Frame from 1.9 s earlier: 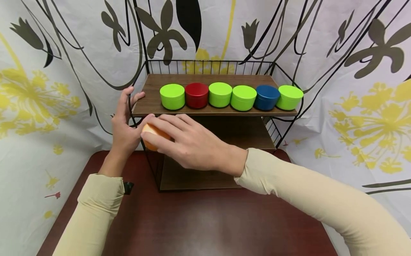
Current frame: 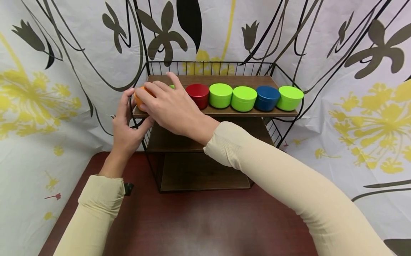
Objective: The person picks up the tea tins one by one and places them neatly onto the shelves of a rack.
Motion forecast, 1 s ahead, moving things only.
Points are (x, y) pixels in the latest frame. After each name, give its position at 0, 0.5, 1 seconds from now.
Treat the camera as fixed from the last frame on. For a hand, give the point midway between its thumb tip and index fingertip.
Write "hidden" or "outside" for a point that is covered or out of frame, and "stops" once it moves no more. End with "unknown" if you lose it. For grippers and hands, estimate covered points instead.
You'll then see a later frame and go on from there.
right hand: (144, 98) (145, 98) (167, 107)

